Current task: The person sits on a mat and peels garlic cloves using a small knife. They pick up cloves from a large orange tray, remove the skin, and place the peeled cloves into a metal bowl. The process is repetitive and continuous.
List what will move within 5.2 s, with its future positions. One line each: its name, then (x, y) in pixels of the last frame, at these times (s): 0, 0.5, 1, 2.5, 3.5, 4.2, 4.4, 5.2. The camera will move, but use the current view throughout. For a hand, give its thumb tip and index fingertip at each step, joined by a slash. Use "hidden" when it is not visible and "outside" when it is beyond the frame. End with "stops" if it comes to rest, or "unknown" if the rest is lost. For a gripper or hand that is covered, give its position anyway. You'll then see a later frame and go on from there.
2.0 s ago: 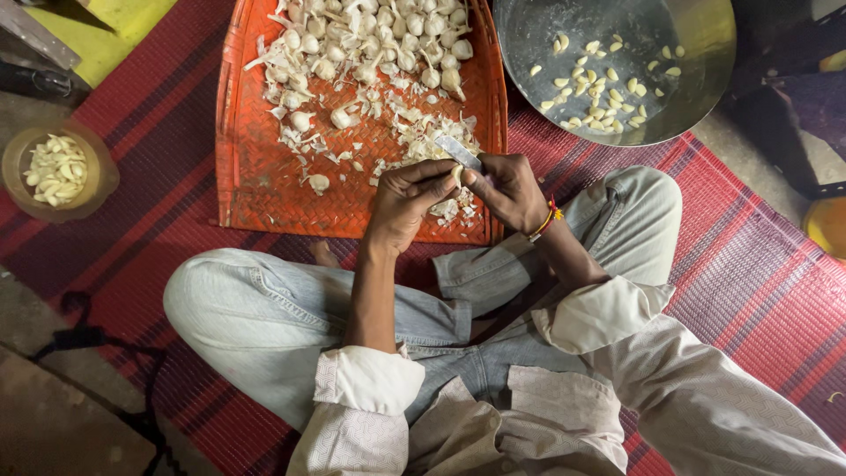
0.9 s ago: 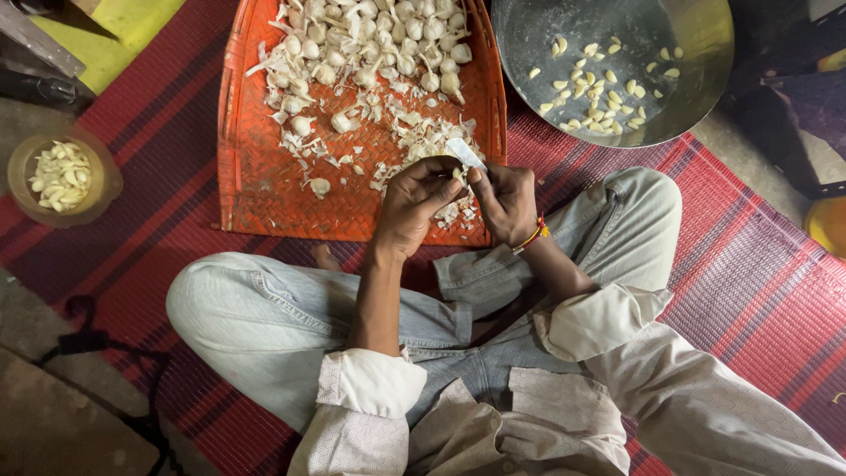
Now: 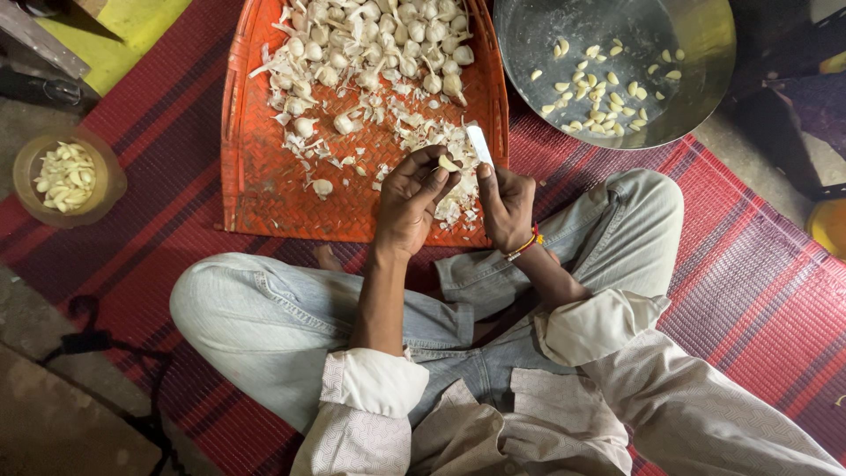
small knife: (484, 155) (474, 147) (459, 156) (470, 155) (461, 163) (463, 172) (462, 172) (484, 156)
garlic clove: (448, 163) (443, 159) (451, 165) (446, 162) (451, 174) (455, 181) (454, 186) (436, 166)
left hand: (444, 175)/(444, 151) (439, 169)/(436, 144) (450, 178)/(445, 157) (443, 169)/(441, 149) (441, 178)/(444, 163) (446, 182)/(452, 174) (449, 184)/(455, 176) (432, 173)/(418, 162)
right hand: (487, 165)/(485, 201) (463, 175)/(475, 184) (466, 168)/(474, 198) (457, 183)/(474, 167) (450, 189)/(471, 189) (456, 191)/(466, 199) (462, 183)/(480, 205) (479, 164)/(482, 198)

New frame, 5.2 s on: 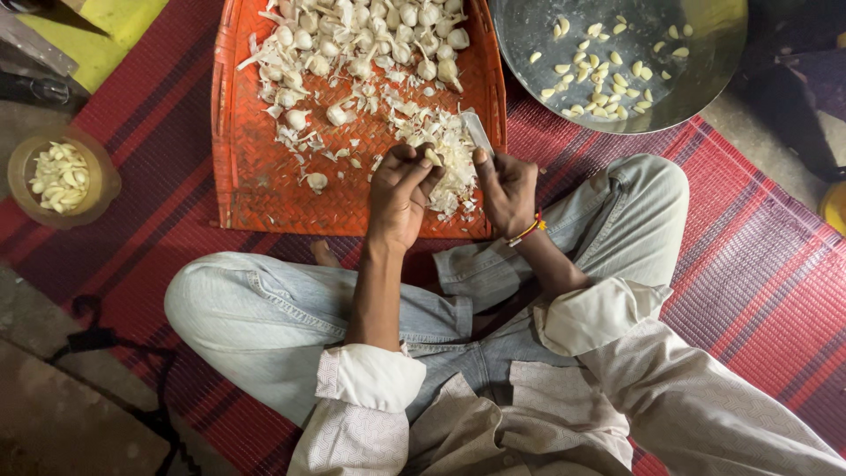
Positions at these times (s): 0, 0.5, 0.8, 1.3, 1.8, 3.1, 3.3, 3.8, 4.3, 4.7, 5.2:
small knife: (482, 144) (460, 154) (461, 149) (457, 155) (459, 159) (457, 166) (455, 162) (448, 168) (471, 150) (454, 158) (451, 165)
garlic clove: (432, 156) (438, 157) (442, 158) (446, 162) (449, 168) (452, 176) (452, 179) (441, 170) (430, 161) (441, 167) (442, 172)
left hand: (428, 163)/(414, 152) (432, 165)/(415, 150) (438, 167)/(424, 152) (441, 167)/(430, 152) (442, 171)/(443, 156) (442, 174)/(444, 167) (444, 176)/(446, 169) (436, 174)/(433, 159) (424, 162)/(424, 145) (433, 169)/(434, 154) (436, 171)/(438, 163)
right hand: (476, 153)/(481, 187) (456, 179)/(472, 173) (456, 171)/(461, 178) (455, 170)/(465, 187) (446, 182)/(474, 185) (454, 185)/(473, 190) (461, 172)/(476, 196) (460, 178)/(475, 208) (460, 175)/(476, 172) (443, 183)/(468, 183) (444, 184)/(469, 189)

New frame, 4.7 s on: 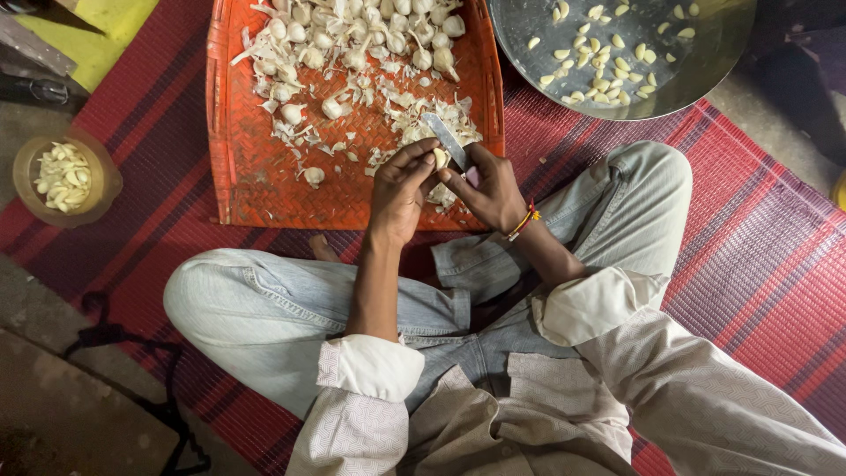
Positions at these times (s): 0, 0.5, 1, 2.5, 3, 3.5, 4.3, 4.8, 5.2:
small knife: (453, 148) (451, 155) (448, 160) (458, 149) (454, 158) (448, 165) (438, 173) (461, 146) (451, 152)
garlic clove: (440, 157) (442, 163) (440, 168) (441, 156) (442, 165) (444, 178) (431, 164) (423, 155) (430, 156)
left hand: (432, 160)/(433, 144) (435, 162)/(437, 153) (436, 163)/(439, 157) (434, 163)/(431, 140) (434, 168)/(433, 152) (435, 170)/(434, 157) (420, 165)/(415, 146) stops
right hand: (442, 174)/(468, 173) (444, 175)/(469, 180) (447, 173)/(469, 187) (447, 168)/(469, 174) (443, 177)/(469, 176) (444, 180)/(466, 182) (446, 180)/(463, 194) (456, 170)/(472, 167) (446, 172)/(465, 178)

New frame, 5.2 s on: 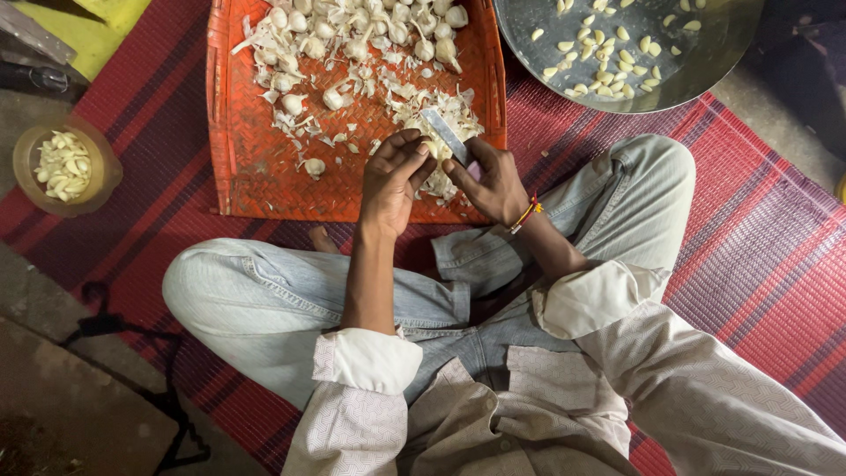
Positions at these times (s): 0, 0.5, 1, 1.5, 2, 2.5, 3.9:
garlic clove: (432, 148) (441, 156) (441, 153) (442, 154) (442, 153) (443, 155) (448, 161)
left hand: (423, 151)/(415, 136) (433, 156)/(431, 143) (433, 158)/(430, 143) (433, 158)/(430, 143) (434, 157)/(432, 143) (435, 158)/(432, 144) (440, 162)/(443, 152)

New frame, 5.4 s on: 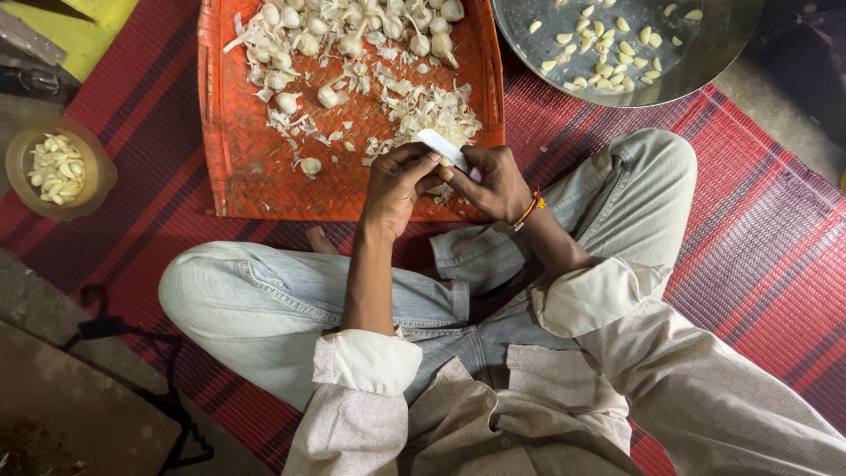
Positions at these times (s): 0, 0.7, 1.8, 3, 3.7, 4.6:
small knife: (451, 153) (443, 151) (451, 147) (463, 128) (458, 129) (468, 122)
garlic clove: (444, 161) hidden (442, 154) (431, 141) (444, 147) (425, 130)
left hand: (434, 155)/(436, 151) (427, 154)/(428, 143) (435, 153)/(439, 144) (427, 145)/(426, 137) (440, 150)/(438, 146) (424, 144)/(415, 134)
right hand: (444, 172)/(461, 175) (453, 158)/(464, 184) (447, 162)/(461, 175) (462, 143)/(474, 164) (452, 151)/(466, 160) (459, 151)/(472, 153)

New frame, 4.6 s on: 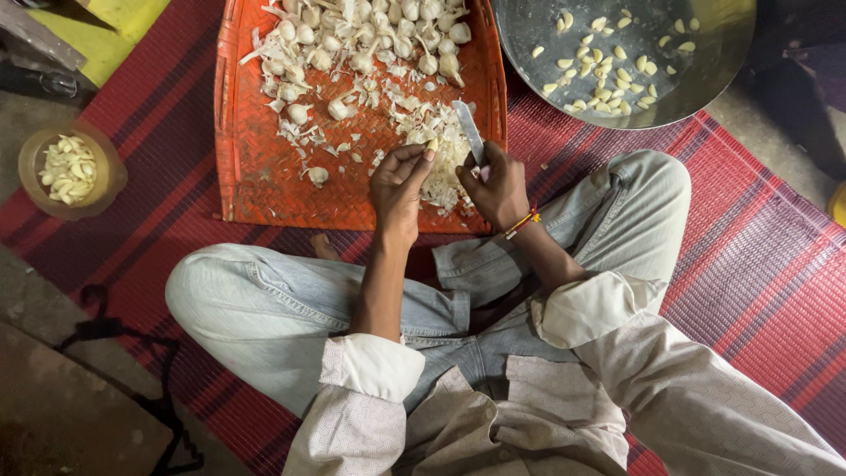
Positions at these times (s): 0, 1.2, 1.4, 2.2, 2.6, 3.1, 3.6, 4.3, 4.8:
small knife: (473, 140) (562, 90) (574, 83) (569, 76) (498, 35) (462, 102) (475, 115) (457, 117) (424, 133)
left hand: (431, 158)/(422, 149) (440, 166)/(436, 155) (439, 167)/(435, 156) (396, 158)/(393, 156) (292, 180)/(276, 178) (318, 183)/(304, 166) (346, 156)/(340, 148) (361, 146)/(358, 140) (412, 161)/(422, 155)
right hand: (464, 167)/(476, 170) (593, 85)/(602, 62) (566, 99)/(578, 82) (573, 90)/(579, 79) (500, 71)/(511, 68) (465, 129)/(470, 129) (464, 144)/(471, 145) (461, 141)/(455, 146) (430, 154)/(443, 170)

